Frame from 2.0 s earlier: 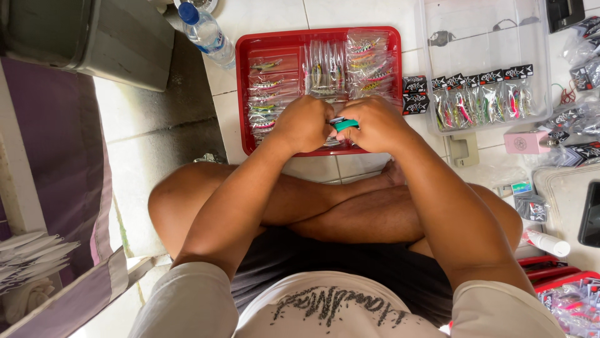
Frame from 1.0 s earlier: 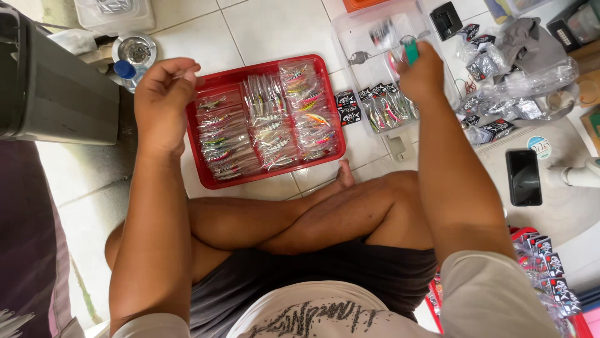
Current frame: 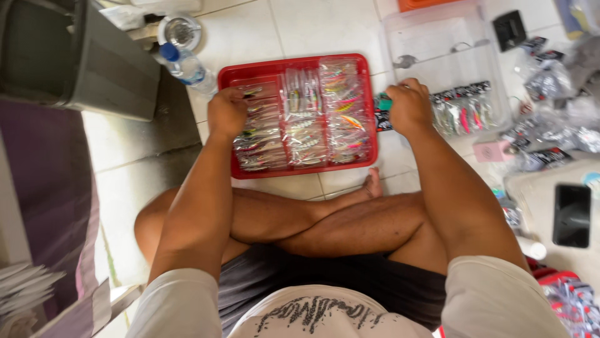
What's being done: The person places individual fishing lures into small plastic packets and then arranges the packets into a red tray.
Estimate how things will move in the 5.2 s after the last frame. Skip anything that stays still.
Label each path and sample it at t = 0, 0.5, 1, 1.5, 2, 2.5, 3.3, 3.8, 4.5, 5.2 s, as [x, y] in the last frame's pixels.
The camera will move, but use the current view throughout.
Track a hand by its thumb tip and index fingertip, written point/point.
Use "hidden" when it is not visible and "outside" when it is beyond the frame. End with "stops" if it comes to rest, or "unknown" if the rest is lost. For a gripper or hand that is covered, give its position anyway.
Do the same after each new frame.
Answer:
green stapler: [384, 103] [403, 88] [414, 85] [399, 112] [352, 118] [350, 116] [351, 116] [343, 112] [332, 125] [328, 144]
clear packet with pale lure: [255, 91] [261, 89] [261, 75] [314, 124] [312, 136] [312, 137] [312, 138] [311, 149] [305, 144] [307, 155]
black printed header card: [382, 100] [390, 88] [374, 83] [354, 104] [323, 122] [322, 123] [322, 124] [318, 129] [312, 125] [315, 143]
left hand: [242, 102]/[242, 98] [255, 107]/[251, 87] [254, 84]/[257, 77] [323, 135]/[322, 125] [318, 129]/[322, 127] [317, 128]/[322, 129] [320, 131]/[327, 131] [313, 129]/[316, 128] [302, 127]/[306, 126] [306, 142]/[310, 144]
right hand: [394, 99]/[391, 102] [405, 91]/[401, 87] [379, 79]/[393, 89] [359, 103]/[375, 109] [332, 122]/[340, 123] [330, 122]/[337, 123] [332, 123]/[338, 123] [325, 127]/[331, 120] [330, 141]/[332, 115] [325, 158]/[323, 141]

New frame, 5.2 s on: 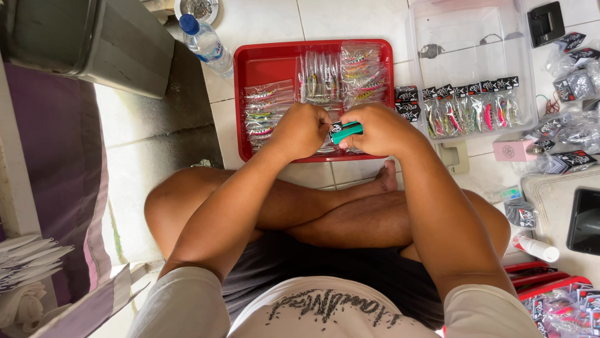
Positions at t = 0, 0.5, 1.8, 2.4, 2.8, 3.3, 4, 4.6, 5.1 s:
green stapler: [348, 131] [346, 131] [342, 113] [525, 80] [503, 99] [406, 95] [451, 74] [414, 99] [388, 109]
clear packet with pale lure: [327, 141] [321, 141] [324, 110] [504, 72] [518, 100] stops
clear packet with pink lure: hidden hidden hidden hidden hidden [283, 88] [283, 85] [339, 127] [335, 139]
black printed header card: [336, 129] [334, 128] [321, 85] [502, 50] [516, 82] stops
black printed header card: hidden hidden [407, 92] [407, 92] [407, 92] [404, 89] [411, 69] [376, 97] [358, 117]
left hand: [326, 127]/[329, 130] [321, 130]/[329, 130] [314, 94]/[312, 97] [290, 76]/[294, 67] [276, 75]/[279, 66] [269, 85]/[269, 81] [266, 95]/[280, 88] [342, 123]/[370, 127] [346, 151]/[365, 142]
right hand: [345, 146]/[343, 127] [342, 148]/[342, 131] [320, 127]/[330, 112] [512, 88]/[517, 89] [490, 114]/[512, 104] [416, 96]/[412, 89] [418, 66]/[429, 73] [379, 97]/[396, 101] [366, 117]/[378, 117]

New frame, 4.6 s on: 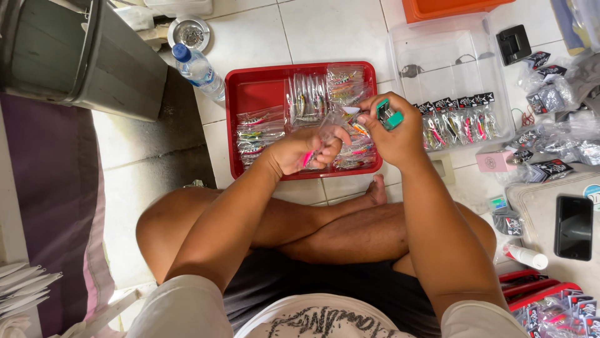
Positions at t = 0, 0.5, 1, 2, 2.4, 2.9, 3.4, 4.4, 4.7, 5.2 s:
green stapler: [389, 115] [366, 125] [362, 117] [365, 107] [352, 135] [343, 143] [343, 146] [333, 143] [338, 122] [448, 88]
clear packet with pink lure: [321, 144] [318, 155] [325, 147] [316, 139] [323, 145] [322, 153] [320, 155] [320, 150] [314, 129] [436, 93]
black printed header card: [354, 115] [338, 133] [340, 132] [326, 117] [331, 132] [332, 139] [333, 141] [329, 136] [307, 106] [426, 64]
left hand: [322, 139]/[351, 142] [329, 166]/[347, 157] [333, 129]/[335, 129] [319, 121]/[320, 120] [321, 134]/[322, 133] [323, 140]/[323, 144] [323, 142]/[322, 146] [318, 148]/[322, 140] [308, 108]/[309, 108] [233, 67]/[231, 55]
right hand: [357, 115]/[373, 118] [346, 133]/[357, 133] [350, 131]/[353, 124] [354, 111]/[352, 109] [340, 149]/[343, 126] [334, 160]/[339, 140] [333, 163]/[340, 144] [331, 156]/[331, 134] [315, 143]/[328, 121] [445, 101]/[451, 96]

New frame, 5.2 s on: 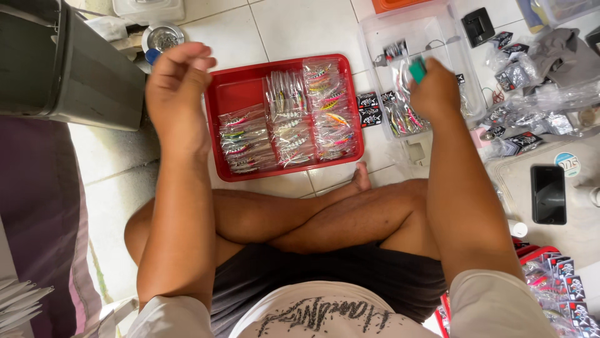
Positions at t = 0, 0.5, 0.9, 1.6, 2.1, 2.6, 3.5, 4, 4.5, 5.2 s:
green stapler: [417, 70] [403, 101] [361, 100] [373, 75] [368, 100] [339, 111] [333, 103] [334, 103] [319, 136] [318, 137]
clear packet with pink lure: [401, 73] [395, 115] stops
clear packet with pink lure: [242, 116] [242, 116] [242, 116] [242, 90] [287, 136] [295, 150] [301, 143] stops
black printed header card: [395, 50] [391, 94] hidden hidden hidden [390, 94] stops
black printed header card: [367, 100] [367, 100] [360, 95] [351, 73] [329, 99] [312, 123] [314, 123] [309, 120] [305, 130] [308, 131]
left hand: [204, 63]/[201, 51] [213, 90]/[215, 85] [232, 110]/[231, 104] [243, 95]/[245, 88] [308, 147]/[327, 140] [314, 155]/[332, 151] [309, 125]/[312, 128] [301, 125]/[305, 129] [296, 130]/[295, 136] [298, 135]/[295, 142]
right hand: [416, 83]/[421, 79] [411, 116]/[413, 105] [372, 100]/[367, 98] [352, 74]/[364, 81] [332, 97]/[350, 100] [313, 118]/[326, 117] [320, 121]/[326, 114] [314, 122]/[322, 111] [314, 149]/[312, 132] [311, 152]/[314, 133]

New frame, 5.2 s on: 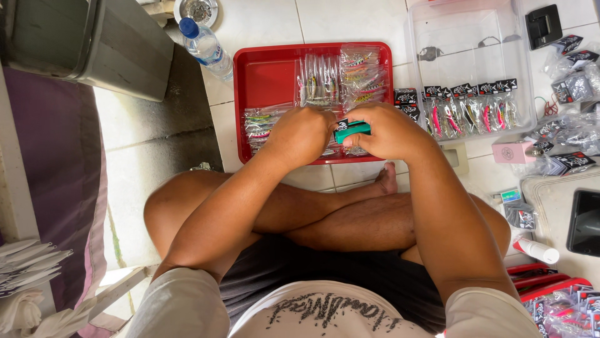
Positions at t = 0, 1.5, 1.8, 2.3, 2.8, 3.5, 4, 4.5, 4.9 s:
green stapler: [352, 131] [353, 104] [358, 101] [500, 91] [465, 95] [401, 99] [447, 73] [422, 103] [384, 103]
clear packet with pink lure: [333, 141] [336, 113] [356, 105] [502, 98] [467, 123] [457, 123] stops
clear packet with green lure: hidden hidden hidden [277, 117] [277, 117] [277, 117] [281, 115] [317, 127] [339, 129]
black printed header card: [342, 125] [314, 96] [314, 85] [473, 71] [454, 93] hidden hidden hidden [451, 95]
black printed header card: hidden hidden [405, 98] [405, 98] [405, 98] [399, 95] [426, 66] [383, 92] [350, 105]
left hand: [330, 127]/[325, 135] [314, 105]/[312, 95] [324, 93]/[319, 90] [260, 69]/[261, 61] [272, 100]/[275, 96] [263, 117]/[269, 108] [271, 122]/[271, 119] [321, 108]/[326, 102] [341, 127]/[347, 124]
right hand: [342, 147]/[347, 127] [335, 122]/[347, 90] [331, 115]/[346, 105] [488, 100]/[497, 98] [469, 111]/[476, 102] [411, 102]/[405, 95] [429, 70]/[436, 68] [385, 99]/[403, 106] [354, 104]/[370, 107]

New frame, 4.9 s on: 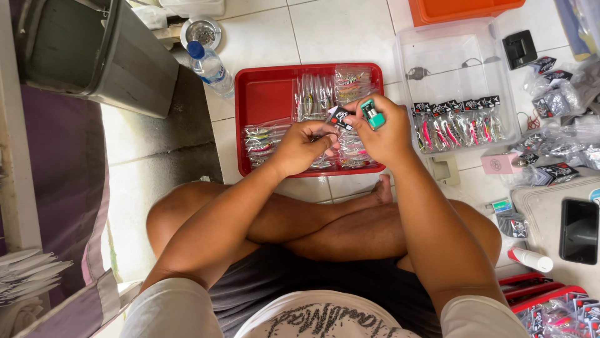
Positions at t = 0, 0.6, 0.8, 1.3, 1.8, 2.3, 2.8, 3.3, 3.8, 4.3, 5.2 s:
green stapler: [372, 115] [365, 118] [364, 119] [364, 119] [365, 118] [365, 116] [353, 117] [333, 144] [332, 144] [328, 147] [459, 67]
clear packet with green lure: [330, 137] [326, 138] [326, 138] [326, 138] [326, 139] [326, 142] [317, 146] [306, 150] [312, 151] [311, 153] [428, 62]
black printed header card: [341, 118] [337, 123] [336, 124] [337, 124] [338, 124] [337, 127] [328, 129] [321, 135] [325, 138] [320, 143] [415, 35]
left hand: [334, 139]/[340, 135] [334, 137]/[340, 134] [334, 139]/[341, 136] [335, 138]/[342, 135] [336, 139]/[343, 134] [333, 141]/[341, 136] [319, 131]/[323, 135] [309, 135]/[314, 138] [311, 141]/[311, 148] [314, 153]/[314, 146] [273, 92]/[275, 85]
right hand: [345, 116]/[359, 119] [342, 123]/[354, 123] [341, 123]/[352, 125] [341, 123]/[354, 125] [343, 124]/[354, 126] [344, 128]/[353, 124] [332, 126]/[339, 121] [324, 156]/[328, 139] [322, 157]/[335, 146] [321, 163]/[324, 147] [435, 75]/[444, 62]

